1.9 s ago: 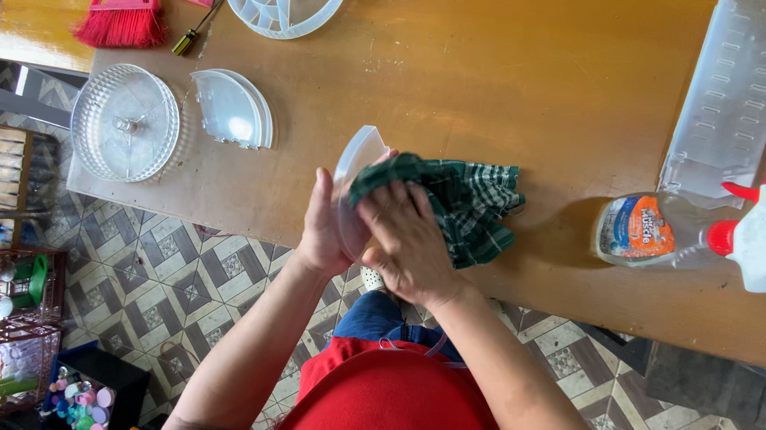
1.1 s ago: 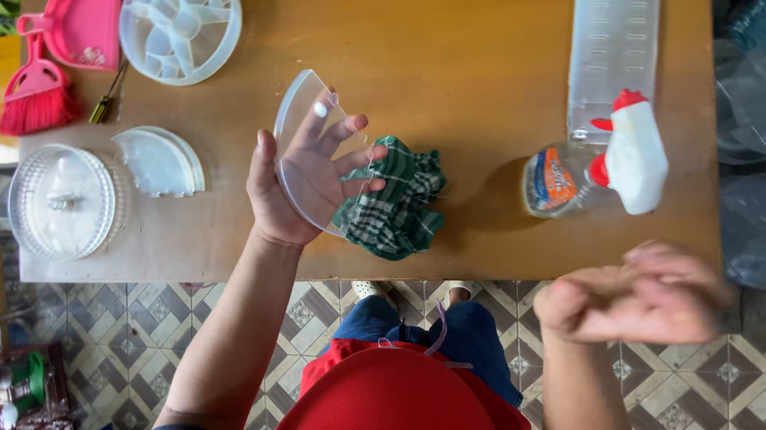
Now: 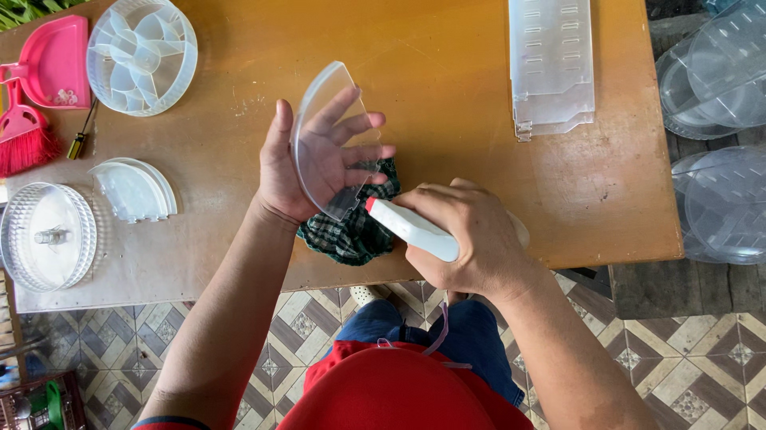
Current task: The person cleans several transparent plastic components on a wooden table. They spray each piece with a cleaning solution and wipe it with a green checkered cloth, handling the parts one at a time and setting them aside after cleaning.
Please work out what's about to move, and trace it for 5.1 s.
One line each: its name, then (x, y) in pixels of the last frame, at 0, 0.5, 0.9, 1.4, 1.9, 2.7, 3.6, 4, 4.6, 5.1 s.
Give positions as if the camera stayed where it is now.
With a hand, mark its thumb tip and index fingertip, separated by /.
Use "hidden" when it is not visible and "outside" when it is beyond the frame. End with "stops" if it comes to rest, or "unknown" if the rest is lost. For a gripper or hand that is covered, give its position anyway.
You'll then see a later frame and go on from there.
green checkered cloth: (354, 221) (354, 221) (354, 221) (354, 221) (354, 221) (331, 166) (322, 168) (337, 170) (338, 174) (331, 173)
spray bottle with white and red trigger: (440, 236) (453, 207) (461, 188) (470, 133) stops
clear fan-shaped plastic lid: (335, 143) (337, 159) (291, 152) (178, 172) (171, 195) (175, 222) (181, 206) (163, 201) (183, 206) (179, 208)
left hand: (274, 100)/(358, 90) (284, 118)/(366, 111) (226, 117)/(307, 97) (105, 157)/(183, 123) (101, 176)/(181, 147) (97, 219)/(171, 171) (120, 205)/(193, 170) (106, 203)/(177, 161) (130, 208)/(199, 172) (136, 212)/(196, 176)
right hand: (415, 230)/(395, 202) (416, 198)/(398, 176) (412, 175)/(391, 150) (409, 159)/(480, 121) (267, 213)/(278, 210) (217, 138)/(149, 96) (190, 261)/(135, 223) (214, 287)/(179, 260) (206, 297)/(201, 242) (177, 284)/(176, 225)

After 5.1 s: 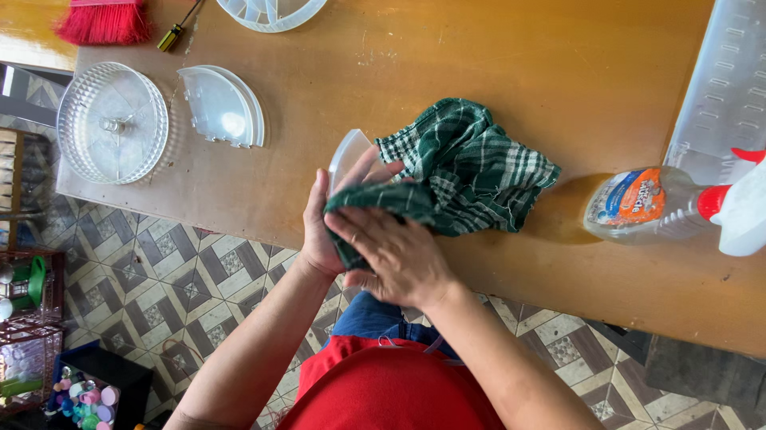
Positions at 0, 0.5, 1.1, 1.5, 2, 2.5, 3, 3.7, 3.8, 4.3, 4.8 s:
green checkered cloth: (457, 173) (439, 168) (459, 168) (468, 166) (456, 171) (457, 172) (456, 169) (464, 167) (454, 169) (455, 171) (448, 173)
clear fan-shaped plastic lid: (357, 179) (361, 181) (365, 183) (372, 184) (360, 188) (346, 210) (352, 198) (346, 194) (336, 194) (376, 209) (355, 212)
left hand: (318, 171)/(382, 149) (327, 169)/(382, 158) (337, 166)/(388, 162) (330, 163)/(396, 160) (324, 166)/(380, 156) (331, 175)/(377, 171) (321, 174)/(379, 164) (305, 160)/(355, 136) (330, 164)/(354, 139) (379, 224)/(371, 215) (358, 220)/(351, 213)
right hand: (340, 266)/(340, 194) (328, 225)/(344, 159) (335, 233)/(336, 175) (363, 268)/(365, 211) (359, 264)/(365, 201) (330, 236)/(333, 181) (353, 266)/(360, 205) (391, 220)/(382, 208) (391, 218)/(384, 204) (399, 193)/(400, 175) (390, 199)/(395, 194)

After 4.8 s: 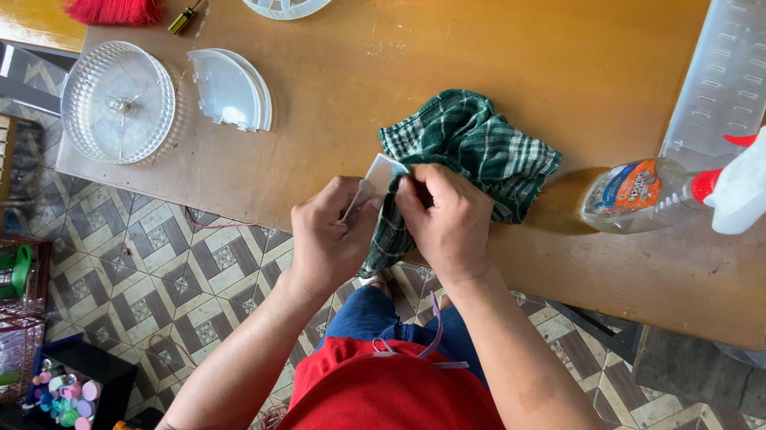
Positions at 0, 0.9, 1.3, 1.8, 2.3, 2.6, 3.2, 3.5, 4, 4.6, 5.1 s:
green checkered cloth: (469, 155) (467, 151) (473, 147) (466, 139) (460, 142) (466, 145) (453, 136) (452, 141) (452, 139) (468, 147) (469, 149)
clear fan-shaped plastic lid: (376, 189) (353, 172) (356, 172) (365, 171) (342, 156) (331, 161) (328, 159) (347, 167) (333, 178) (333, 142) (348, 143)
left hand: (378, 197)/(371, 189) (346, 167)/(336, 169) (348, 162)/(340, 165) (363, 195)/(356, 186) (334, 158)/(324, 157) (316, 159)/(302, 157) (323, 156)/(313, 155) (337, 186)/(333, 177) (332, 187)/(330, 177) (314, 144)/(302, 141) (333, 141)/(321, 140)
right hand: (412, 176)/(418, 171) (393, 167)/(400, 165) (390, 163)/(397, 164) (387, 164)/(392, 163) (386, 160)/(392, 160) (383, 178)/(388, 178) (373, 162)/(379, 161) (371, 157)/(374, 160) (359, 157)/(363, 154) (384, 175)/(390, 179) (390, 185)/(395, 186)

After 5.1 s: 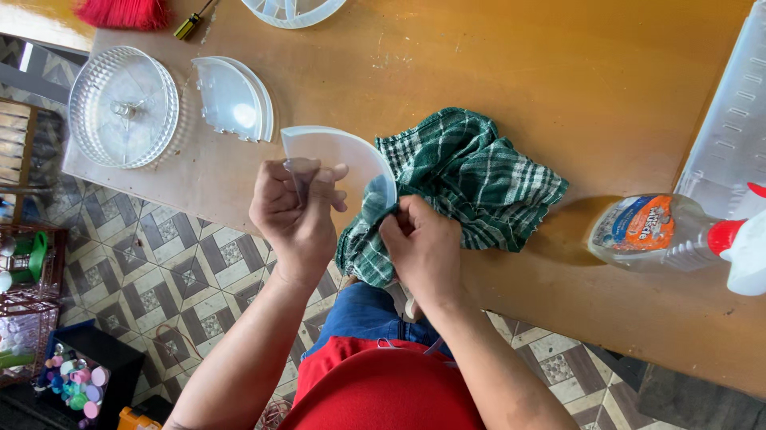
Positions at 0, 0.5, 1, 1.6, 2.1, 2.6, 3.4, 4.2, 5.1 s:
green checkered cloth: (464, 182) (464, 178) (458, 162) (454, 162) (430, 159) (423, 153) (336, 93) (336, 93) (552, 212)
spray bottle with white and red trigger: (673, 233) (673, 233) (673, 233) (673, 233) (673, 233) (673, 233) (673, 233) (673, 233) (722, 278)
clear fan-shaped plastic lid: (340, 174) (318, 146) (311, 131) (345, 163) (314, 121) (327, 122) (208, 122) (240, 108) (240, 108)
left hand: (325, 173)/(313, 171) (292, 132)/(282, 130) (277, 114)/(262, 106) (335, 166)/(330, 158) (243, 100)/(327, 83) (271, 117)/(335, 95) (209, 84)/(163, 44) (259, 90)/(249, 40) (621, 299)/(650, 241)
right hand: (384, 213)/(390, 214) (358, 177)/(363, 181) (347, 156)/(354, 158) (366, 137)/(369, 126) (299, 211)/(326, 149) (300, 202)/(335, 138) (231, 132)/(233, 115) (295, 107)/(297, 85) (699, 284)/outside

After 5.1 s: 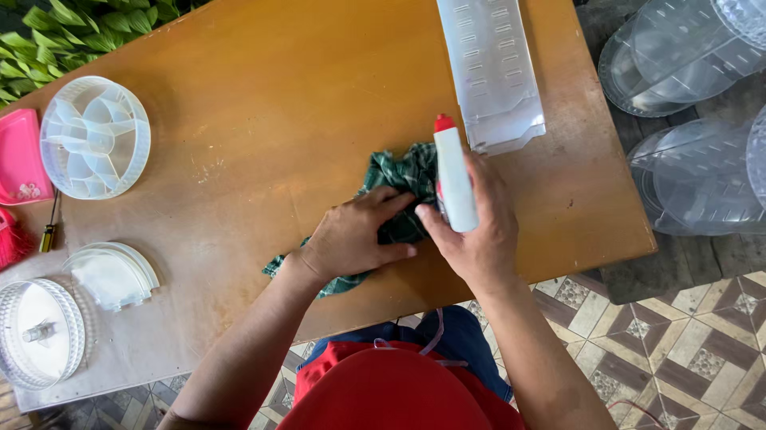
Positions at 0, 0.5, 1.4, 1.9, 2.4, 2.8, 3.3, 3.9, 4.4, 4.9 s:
green checkered cloth: (389, 197) (383, 223) stops
spray bottle with white and red trigger: (455, 189) (590, 160) (571, 217) (416, 261) (369, 309) (395, 290) (467, 248) (442, 275) (477, 248) (533, 198)
long clear slotted plastic panel: (491, 62) (497, 33) (393, 55) (303, 135) (303, 153) (334, 173) (352, 182) (364, 176) (337, 142) (306, 156)
left hand: (411, 246)/(406, 192) (577, 150)/(591, 96) (434, 88)/(421, 37) (248, 218)/(255, 152) (142, 241)/(210, 196) (144, 254)/(262, 221) (172, 249)/(289, 222) (186, 234)/(304, 212) (176, 222)/(284, 186) (137, 240)/(241, 204)
right hand: (428, 209)/(470, 159) (656, 157)/(731, 117) (662, 174)/(672, 119) (338, 266)/(338, 233) (291, 334)/(276, 306) (341, 310)/(332, 291) (431, 266)/(425, 246) (415, 286)/(402, 268) (445, 259)/(441, 232) (553, 239)/(600, 231)

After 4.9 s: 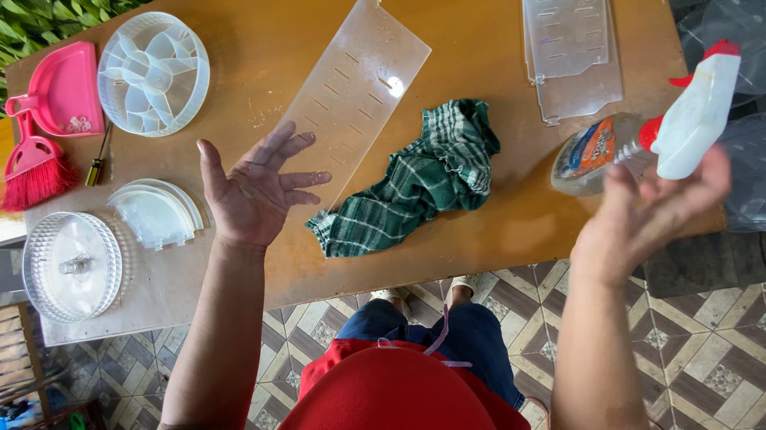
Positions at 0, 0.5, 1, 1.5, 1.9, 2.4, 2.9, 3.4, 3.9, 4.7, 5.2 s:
green checkered cloth: (419, 179) (480, 155) (379, 173) (351, 206) (339, 218) (331, 229) (320, 217) (339, 211) (356, 190) (325, 202) (324, 200)
long clear slotted plastic panel: (343, 107) (311, 162) (302, 162) (313, 174) (313, 173) (316, 155) (311, 167) (306, 172) (311, 166) (324, 168) (313, 167)
left hand: (196, 145)/(296, 128) (167, 163)/(273, 168) (161, 186)/(248, 155) (174, 203)/(260, 167) (168, 201)/(253, 165) (192, 168)/(272, 148) (176, 175)/(261, 153) (175, 182)/(262, 159) (188, 170)/(269, 144) (190, 179)/(273, 154) (173, 179)/(259, 150)
right hand: (623, 182)/(677, 173) (495, 134)/(508, 130) (269, 224)/(264, 199) (273, 247)/(251, 215) (253, 252)/(233, 221) (263, 220)/(247, 194) (270, 207)/(258, 171) (294, 194)/(282, 160) (316, 171)/(309, 136) (270, 217)/(266, 173) (250, 209)/(248, 166)

